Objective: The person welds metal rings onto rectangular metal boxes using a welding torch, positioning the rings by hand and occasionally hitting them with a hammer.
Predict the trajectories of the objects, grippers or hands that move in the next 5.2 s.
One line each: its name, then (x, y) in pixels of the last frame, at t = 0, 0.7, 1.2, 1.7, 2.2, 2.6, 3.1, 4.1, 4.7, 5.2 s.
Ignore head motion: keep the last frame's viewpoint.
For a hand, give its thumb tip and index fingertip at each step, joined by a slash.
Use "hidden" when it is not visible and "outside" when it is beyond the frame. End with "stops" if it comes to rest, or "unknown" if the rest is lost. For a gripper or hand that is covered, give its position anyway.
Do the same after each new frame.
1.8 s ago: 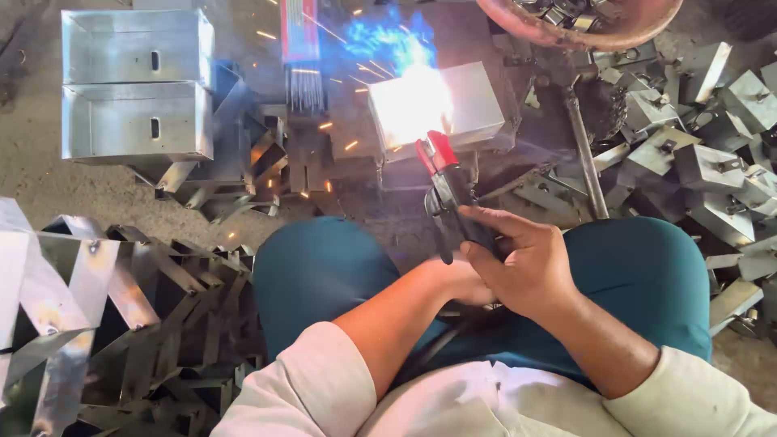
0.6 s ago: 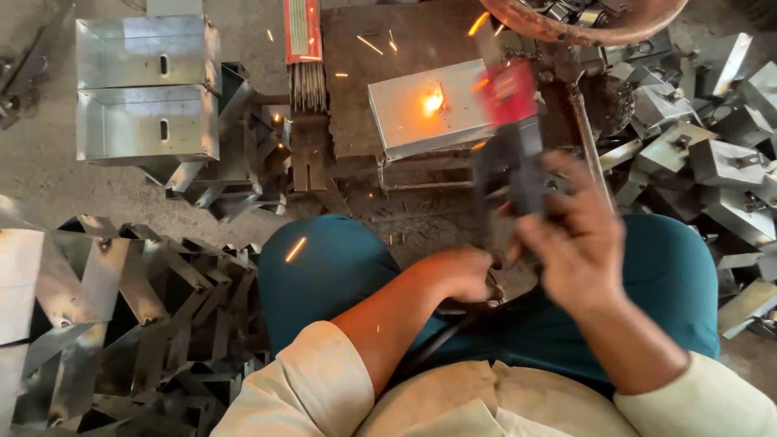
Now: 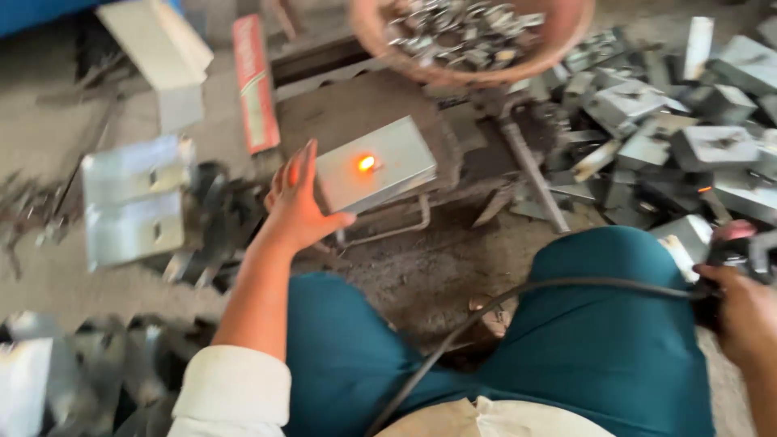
rectangular metal box with welded ring: (375, 168) (483, 195) hidden hidden hidden hidden hidden hidden hidden hidden
slotted rectangular metal box: (140, 229) (140, 229) (140, 229) (140, 229) (153, 244) (208, 245) (382, 205) (396, 229) stops
metal ring with mounting tab: hidden hidden hidden hidden hidden hidden hidden hidden (453, 131) (373, 199)
left hand: (346, 218)/(308, 144) (455, 204)/(478, 140) (499, 191)/(482, 126) (183, 288)/(128, 276) (214, 253)/(200, 251) (160, 257)/(167, 254) (388, 272)/(388, 264) (449, 65)/(434, 48) (411, 96)/(431, 105) (356, 169)/(363, 178)
right hand: (711, 265)/(692, 268) (613, 278)/(588, 281) (699, 300)/(692, 319) (605, 131)/(606, 161) (464, 208)/(471, 217) (455, 205)/(463, 221) (455, 210)/(460, 221) (442, 204)/(448, 220) (512, 174)/(471, 195) (507, 188)/(511, 183)

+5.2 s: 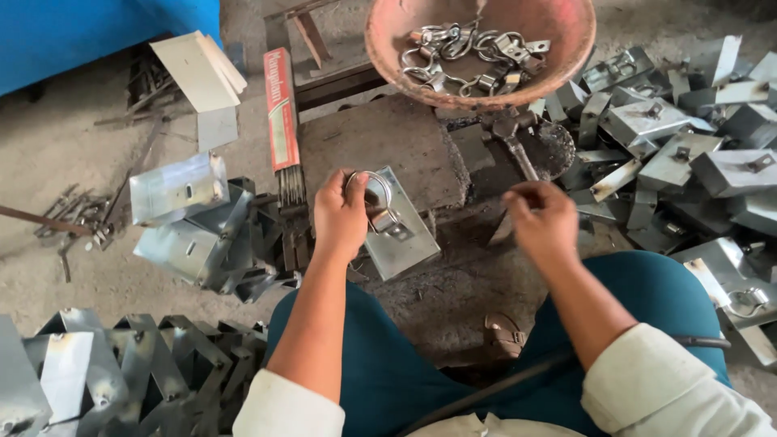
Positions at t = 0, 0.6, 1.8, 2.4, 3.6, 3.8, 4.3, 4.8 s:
red and black welding electrode holder: hidden hidden hidden hidden hidden hidden (757, 269) (551, 190)
slotted rectangular metal box: (398, 228) (398, 228) (398, 228) (374, 224) (364, 192) (364, 185) stops
metal ring with mounting tab: (378, 204) (380, 201) (382, 198) (375, 201) (375, 176) (377, 170) stops
metal-handled hammer: (520, 155) (511, 167) (467, 319) (448, 196) (467, 213) stops
left hand: (362, 176)/(369, 185) (371, 178)/(368, 175) (368, 182)/(363, 171) (361, 185)/(351, 183) (372, 171)/(369, 165) (374, 174)/(372, 169) (373, 169)/(373, 166) (371, 167)/(369, 162)
right hand: (509, 197)/(516, 194) (523, 220)/(544, 195) (556, 270)/(558, 282) (529, 231)/(535, 198) (754, 329)/outside (741, 330)/(753, 343) (768, 235)/(740, 230) (562, 204)/(549, 190)

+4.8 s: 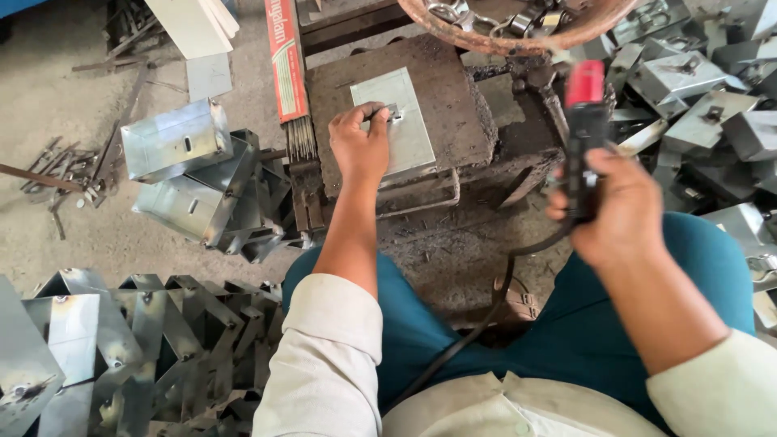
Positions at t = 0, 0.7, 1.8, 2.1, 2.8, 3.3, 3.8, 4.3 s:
red and black welding electrode holder: (584, 140) (470, 175) (461, 180) (461, 179) (459, 177) (459, 179) (458, 181) (466, 173)
left hand: (383, 114)/(380, 109) (374, 114)/(372, 108) (372, 112)/(372, 109) (372, 112)/(371, 108) (372, 114)/(370, 109) (358, 120)/(364, 103) (353, 115)/(346, 103) (368, 114)/(369, 108)
right hand: (597, 154)/(580, 140) (461, 228)/(489, 172) (451, 233)/(479, 175) (450, 233)/(479, 175) (447, 233)/(477, 173) (451, 233)/(471, 178) (450, 231)/(474, 174) (472, 207)/(485, 174)

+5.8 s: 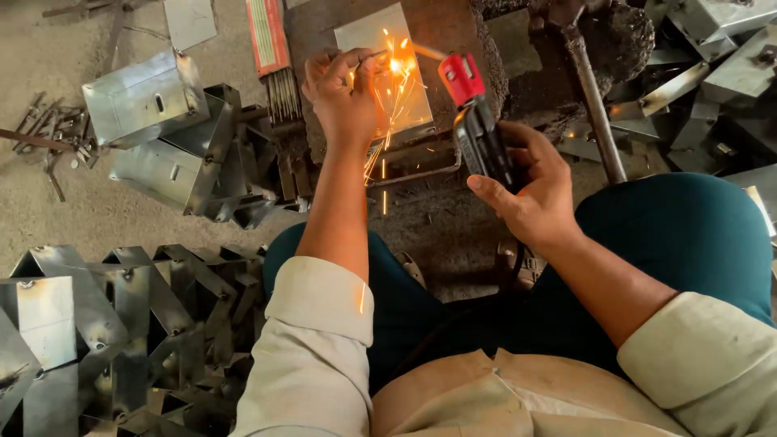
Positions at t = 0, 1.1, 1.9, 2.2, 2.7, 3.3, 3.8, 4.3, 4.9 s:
red and black welding electrode holder: (478, 125) (475, 133) (474, 136) (502, 116) (538, 111) (560, 118) (568, 120) (586, 114) (578, 122)
slotted rectangular metal box: (386, 73) (386, 73) (386, 73) (386, 73) (386, 73) (398, 89) (398, 90) (399, 87) (418, 113)
metal ring with mounting tab: (382, 63) (384, 75) (384, 75) (384, 75) (384, 75) (393, 77) (394, 74) (402, 118) (416, 105)
left hand: (373, 63)/(370, 59) (334, 67)/(331, 53) (333, 69)/(328, 55) (327, 72)/(327, 60) (427, 135)/(346, 128) (451, 141)/(367, 116) (438, 147)/(359, 110) (350, 166)/(437, 135) (385, 171)/(353, 84)
right hand: (473, 183)/(501, 126) (477, 187)/(494, 137) (477, 187)/(496, 138) (511, 166)/(519, 125) (561, 147)/(548, 119) (579, 150)/(569, 125) (587, 149)/(574, 123) (602, 145)/(591, 119) (597, 149)/(582, 125)

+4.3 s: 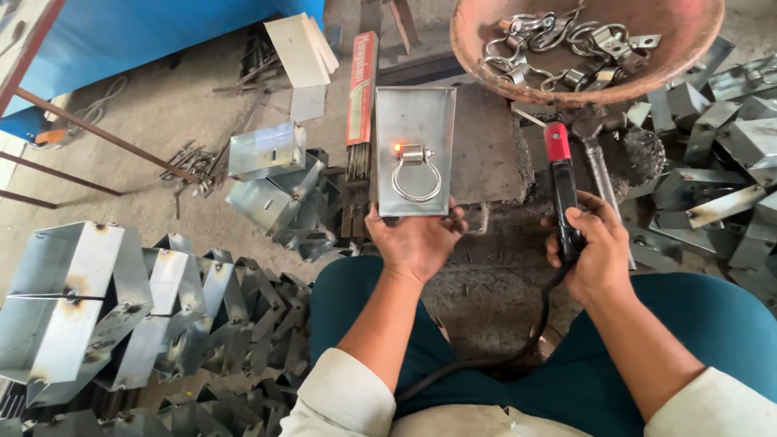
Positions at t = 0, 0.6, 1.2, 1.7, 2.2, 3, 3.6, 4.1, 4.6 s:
red and black welding electrode holder: (565, 188) (558, 194) (514, 206) (511, 201) (498, 200) (495, 202) (496, 198) (500, 215) (450, 233)
slotted rectangular metal box: (414, 152) (438, 175) (437, 168) stops
metal ring with mounting tab: (415, 174) (437, 169) stops
left hand: (372, 201)/(439, 188) (405, 216)/(391, 149) (409, 204)/(386, 147) (453, 255)/(446, 234) (460, 260)/(455, 241) (460, 257)/(457, 243) (474, 263)/(473, 249) (548, 363)/(562, 335) (563, 345)/(576, 327)
right hand: (574, 213)/(573, 194) (570, 216)/(567, 198) (516, 244)/(537, 207) (508, 247)/(532, 203) (497, 245)/(521, 203) (500, 238)/(515, 210) (511, 231)/(517, 206) (515, 256)/(524, 215) (468, 272)/(467, 234)

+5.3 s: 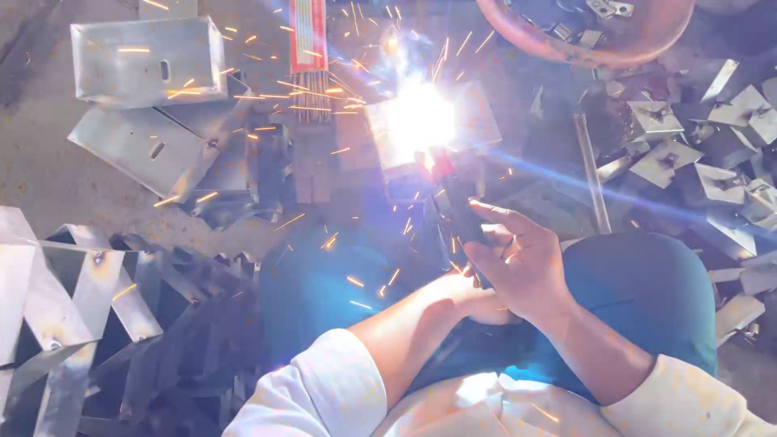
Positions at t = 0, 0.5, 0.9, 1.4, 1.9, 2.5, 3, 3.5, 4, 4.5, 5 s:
red and black welding electrode holder: (456, 209) (450, 205) (450, 198) (452, 203) (450, 202) (454, 205) (475, 199) (455, 202) stops
right hand: (469, 252)/(472, 206) (470, 248)/(473, 205) (471, 243)/(473, 199) (472, 246)/(473, 201) (475, 251)/(475, 209) (478, 250)/(476, 210) (496, 234)/(491, 196) (479, 242)/(482, 207) (483, 240)/(486, 202) stops

